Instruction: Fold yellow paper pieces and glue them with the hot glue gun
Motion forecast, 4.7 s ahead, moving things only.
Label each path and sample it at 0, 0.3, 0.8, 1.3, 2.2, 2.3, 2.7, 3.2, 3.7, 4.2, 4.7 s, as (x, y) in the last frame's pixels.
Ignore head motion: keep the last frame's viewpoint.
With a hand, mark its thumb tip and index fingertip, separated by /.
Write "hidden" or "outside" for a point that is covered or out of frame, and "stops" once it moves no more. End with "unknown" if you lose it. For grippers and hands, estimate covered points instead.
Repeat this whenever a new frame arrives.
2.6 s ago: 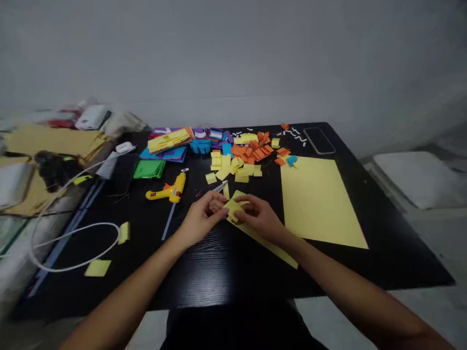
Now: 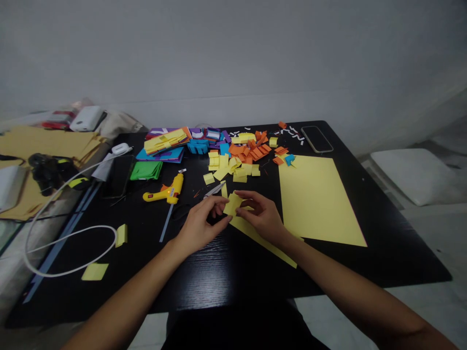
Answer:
small folded yellow paper piece: (233, 205) (233, 206) (234, 207) (230, 208) (231, 214) (231, 215) (232, 219) (232, 220) stops
left hand: (231, 217)/(230, 202) (230, 216)/(230, 202) (230, 213)/(233, 204) (231, 216)/(230, 209) (229, 215)/(232, 212) (229, 215)/(231, 212) (230, 216)/(229, 214) (232, 211)/(230, 217) (230, 217)/(229, 224) (226, 217)/(230, 210) (227, 223)/(231, 216)
right hand: (235, 210)/(234, 194) (234, 213)/(233, 196) (235, 210)/(233, 198) (234, 210)/(233, 201) (232, 212)/(231, 210) (232, 213)/(230, 208) (231, 214)/(228, 211) (232, 212)/(229, 208) (230, 216)/(228, 213) (231, 214)/(231, 210) (232, 217)/(232, 211)

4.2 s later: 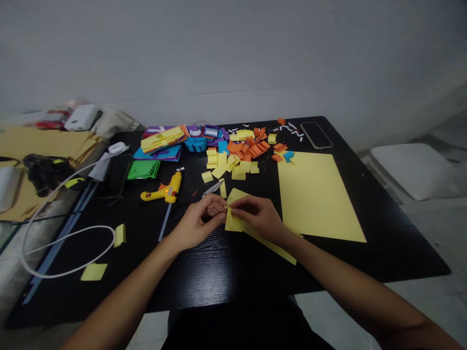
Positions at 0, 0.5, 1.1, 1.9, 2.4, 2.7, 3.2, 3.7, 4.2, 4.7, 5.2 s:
left hand: (225, 215)/(228, 208) (226, 221)/(229, 214) (228, 221)/(227, 212) (229, 214)/(228, 217) (231, 221)/(228, 223) (231, 222)/(229, 222) (230, 219)/(230, 226) (229, 219)/(229, 223) (228, 215)/(227, 221) (229, 219)/(229, 224) (227, 219)/(228, 225)
right hand: (230, 212)/(229, 208) (230, 215)/(231, 209) (230, 216)/(229, 213) (231, 213)/(228, 214) (230, 222)/(229, 224) (230, 221)/(229, 222) (230, 220)/(230, 220) stops

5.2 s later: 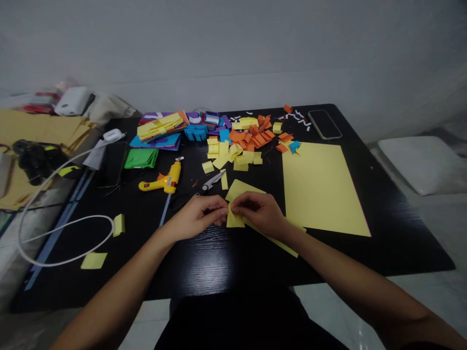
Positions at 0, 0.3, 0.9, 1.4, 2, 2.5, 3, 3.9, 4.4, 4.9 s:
small folded yellow paper piece: (234, 217) (235, 215) (231, 214) (233, 216) (230, 215) (228, 209) stops
left hand: (228, 211)/(229, 217) (228, 219)/(233, 199) (228, 212)/(230, 202) (228, 213)/(233, 203) (226, 208)/(228, 201) (236, 207)/(232, 211) (234, 205)/(230, 212) (227, 201)/(224, 207) stops
right hand: (230, 210)/(232, 209) (229, 208)/(231, 205) (231, 208)/(228, 204) (230, 209)/(230, 205) (230, 208)/(232, 207) (233, 206)/(235, 204) (232, 206)/(234, 202) (228, 214)/(232, 205) (229, 213)/(227, 198) (229, 209)/(227, 202)

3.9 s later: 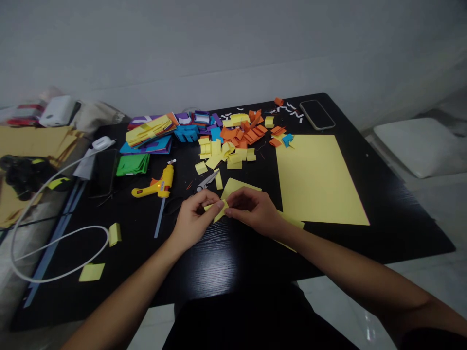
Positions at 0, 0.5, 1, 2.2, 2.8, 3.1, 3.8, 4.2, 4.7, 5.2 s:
right hand: (223, 214)/(228, 204) (224, 213)/(222, 198) (224, 209)/(222, 203) (227, 206)/(222, 202) (228, 204)/(226, 198) (227, 205)/(227, 201) (226, 208)/(224, 205) (228, 206)/(225, 204) (227, 206)/(225, 204) (231, 205)/(222, 196)

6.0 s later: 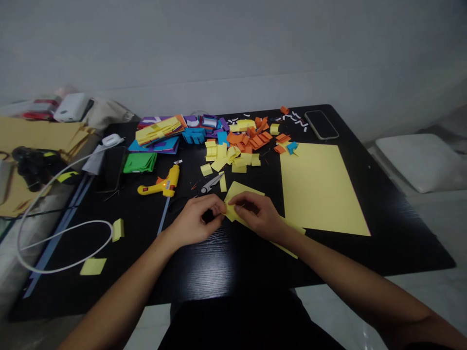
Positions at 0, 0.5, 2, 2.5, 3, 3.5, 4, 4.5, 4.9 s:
small folded yellow paper piece: (231, 212) (233, 206) (230, 219) (230, 219) (229, 220) (229, 225) (227, 224) (224, 227) (226, 227)
left hand: (220, 215)/(225, 215) (223, 212)/(231, 205) (228, 212)/(229, 211) (228, 212)/(229, 210) (227, 212)/(230, 212) (229, 218)/(223, 212) (224, 215)/(225, 215) (224, 221)/(224, 224) (222, 221)/(224, 224)
right hand: (235, 208)/(229, 206) (229, 209)/(230, 200) (232, 207)/(229, 205) (231, 210)/(229, 208) (230, 210)/(229, 209) (235, 226)/(225, 223) (229, 223)/(226, 218) stops

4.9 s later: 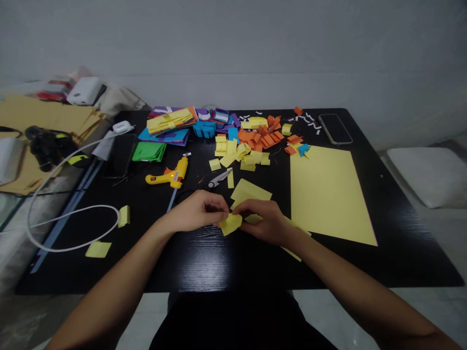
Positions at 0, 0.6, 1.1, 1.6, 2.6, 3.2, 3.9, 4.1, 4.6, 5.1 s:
small folded yellow paper piece: (231, 224) (229, 226) (227, 230) (227, 230) (230, 223) (239, 206) (240, 206) (241, 203) (240, 200) (240, 198)
left hand: (228, 217)/(229, 220) (232, 221)/(231, 225) (232, 224)/(230, 228) (234, 225)/(231, 229) (231, 218)/(228, 224) (239, 200)/(234, 203) (236, 201)/(235, 204) (236, 200)/(236, 198) (236, 201)/(232, 191) (235, 196)/(231, 190)
right hand: (234, 223)/(232, 217) (232, 225)/(229, 219) (231, 225)/(228, 221) (230, 227)/(227, 221) (232, 225)/(230, 214) (241, 198)/(238, 198) (238, 202)/(236, 201) (242, 197)/(239, 197) (238, 209)/(236, 190) (240, 205)/(241, 199)

